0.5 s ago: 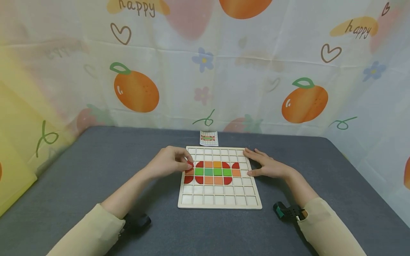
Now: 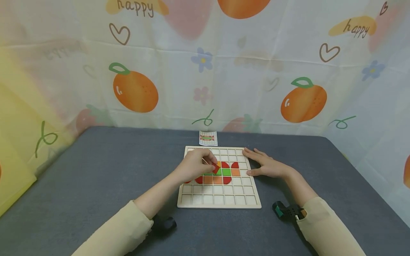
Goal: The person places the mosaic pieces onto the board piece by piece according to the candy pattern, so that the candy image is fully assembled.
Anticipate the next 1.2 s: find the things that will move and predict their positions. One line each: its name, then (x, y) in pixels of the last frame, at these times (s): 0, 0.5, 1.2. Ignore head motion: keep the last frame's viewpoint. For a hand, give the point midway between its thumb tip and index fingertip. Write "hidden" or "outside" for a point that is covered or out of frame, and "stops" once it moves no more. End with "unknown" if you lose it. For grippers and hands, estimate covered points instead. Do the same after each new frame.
red quarter-circle mosaic piece: (216, 169) (236, 176) hidden
left hand: (212, 167) (232, 174) unknown

